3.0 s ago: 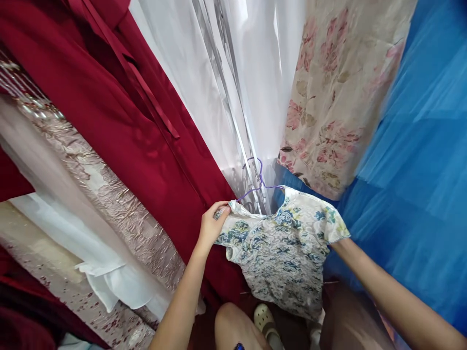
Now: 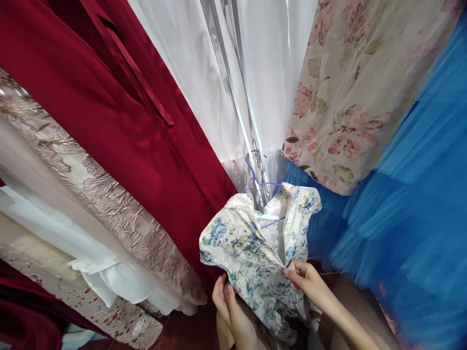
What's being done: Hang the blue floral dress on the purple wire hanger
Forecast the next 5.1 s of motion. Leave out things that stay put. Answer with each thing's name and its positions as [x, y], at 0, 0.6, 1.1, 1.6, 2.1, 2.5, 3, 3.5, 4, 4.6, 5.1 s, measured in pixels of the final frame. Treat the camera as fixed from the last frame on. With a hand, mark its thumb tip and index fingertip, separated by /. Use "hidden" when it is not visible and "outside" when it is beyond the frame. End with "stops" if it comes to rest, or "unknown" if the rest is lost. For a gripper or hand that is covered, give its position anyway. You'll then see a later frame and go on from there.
blue floral dress: [261, 255] [260, 244] [266, 246] [273, 247] [269, 227] [293, 252] [288, 306] [326, 265] [281, 254] [274, 231] [278, 240]
left hand: [230, 288]/[224, 278] [281, 282]/[284, 284] [292, 293]/[298, 293] [265, 205]/[269, 205] [200, 208]/[202, 208] [252, 229]/[254, 232] [291, 252]/[295, 249] [295, 273]/[299, 272] [243, 258]/[240, 267] [208, 196]/[214, 196] [219, 206]/[221, 206]
right hand: [284, 267]/[293, 281] [278, 256]/[284, 271] [262, 199]/[264, 208] [267, 213]/[273, 220] [272, 244]/[282, 253] [295, 261]/[303, 272] [299, 285]/[293, 285] [323, 198]/[322, 203] [279, 193]/[277, 194] [284, 192]/[282, 192] [315, 201]/[312, 206]

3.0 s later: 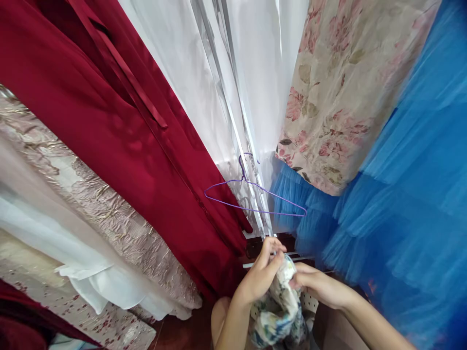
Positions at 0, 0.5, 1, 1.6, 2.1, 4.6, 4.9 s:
blue floral dress: [279, 306] [316, 264] [273, 255] [267, 232] [271, 241] [263, 269] [265, 253]
left hand: [283, 253]/[287, 249] [287, 273]/[291, 272] [237, 259]/[234, 269] [202, 198]/[208, 198] [212, 208]/[215, 208] unknown
right hand: [290, 285]/[284, 285] [313, 199]/[312, 204] [271, 195]/[269, 196] [276, 194]/[275, 194] [306, 203]/[304, 207] [296, 303]/[292, 307] [286, 276]/[286, 277]

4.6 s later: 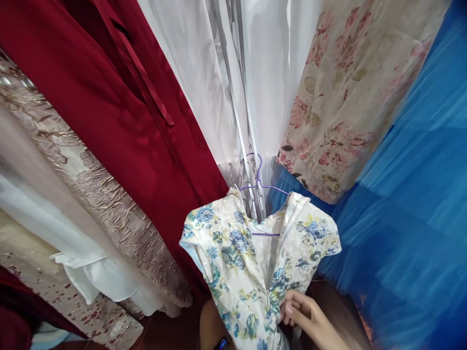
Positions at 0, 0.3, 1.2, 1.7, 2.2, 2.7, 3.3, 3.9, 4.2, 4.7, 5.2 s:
blue floral dress: [257, 270] [259, 255] [268, 238] [264, 240] [270, 254] [270, 228] [295, 249] [280, 306] [297, 308] [285, 287] [276, 267]
right hand: [286, 306]/[282, 310] [279, 279]/[279, 280] [275, 288]/[279, 300] [270, 208]/[269, 216] [271, 210]/[270, 216] [273, 228]/[274, 236] [309, 255]/[308, 262] [287, 283]/[270, 282] [301, 271]/[294, 271] [313, 272]/[307, 273] [303, 260]/[293, 254]

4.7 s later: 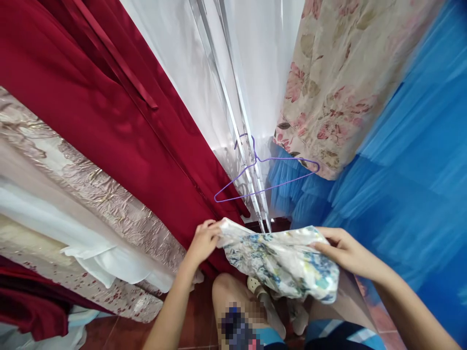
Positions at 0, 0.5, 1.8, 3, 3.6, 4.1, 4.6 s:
blue floral dress: [285, 261] [276, 244] [252, 234] [265, 244] [290, 234] [296, 232] [272, 231]
purple wire hanger: [260, 170] [260, 170] [257, 174] [270, 175] [270, 170] [266, 167] [257, 171]
left hand: [216, 236]/[223, 239] [217, 194]/[224, 192] [199, 209]/[202, 203] [224, 191]/[225, 193] [227, 193]/[228, 195] [229, 195]/[230, 188] [212, 193]/[212, 188]
right hand: [311, 245]/[305, 247] [301, 235]/[291, 231] [272, 201]/[274, 207] [299, 227]/[299, 197] [340, 202]/[338, 171] [312, 161]/[304, 175] [291, 202]/[284, 195]

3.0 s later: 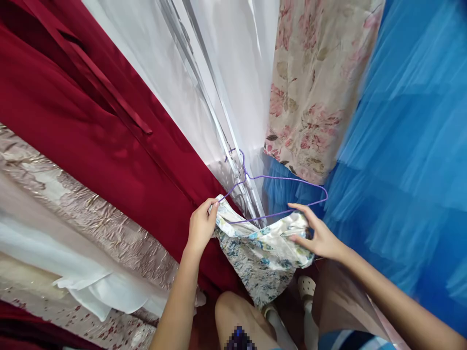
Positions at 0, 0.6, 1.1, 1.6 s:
blue floral dress: [261, 255] [284, 242] [290, 239] [268, 241]
purple wire hanger: [254, 189] [254, 185] [250, 182] [244, 185]
left hand: [219, 205]/[220, 206] [222, 206]/[223, 208] [224, 208]/[225, 201] [208, 208]/[207, 203]
right hand: [293, 234]/[290, 205] [327, 207]/[322, 177] [297, 170]/[292, 184] [283, 210]/[277, 204]

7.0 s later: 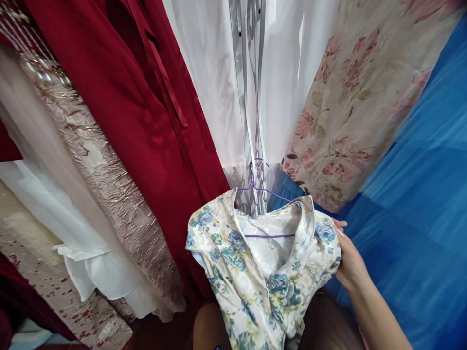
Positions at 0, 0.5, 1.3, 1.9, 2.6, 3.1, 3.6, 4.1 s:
blue floral dress: [263, 272] [264, 267] [247, 263] [254, 260] [258, 246] [253, 249] [260, 248] [269, 247]
right hand: [331, 226]/[322, 218] [325, 239]/[324, 229] [260, 277]/[263, 285] [273, 285]/[281, 303] [265, 272]/[269, 290] [259, 214]/[259, 224] [263, 210]/[263, 219] [258, 215]/[260, 223]

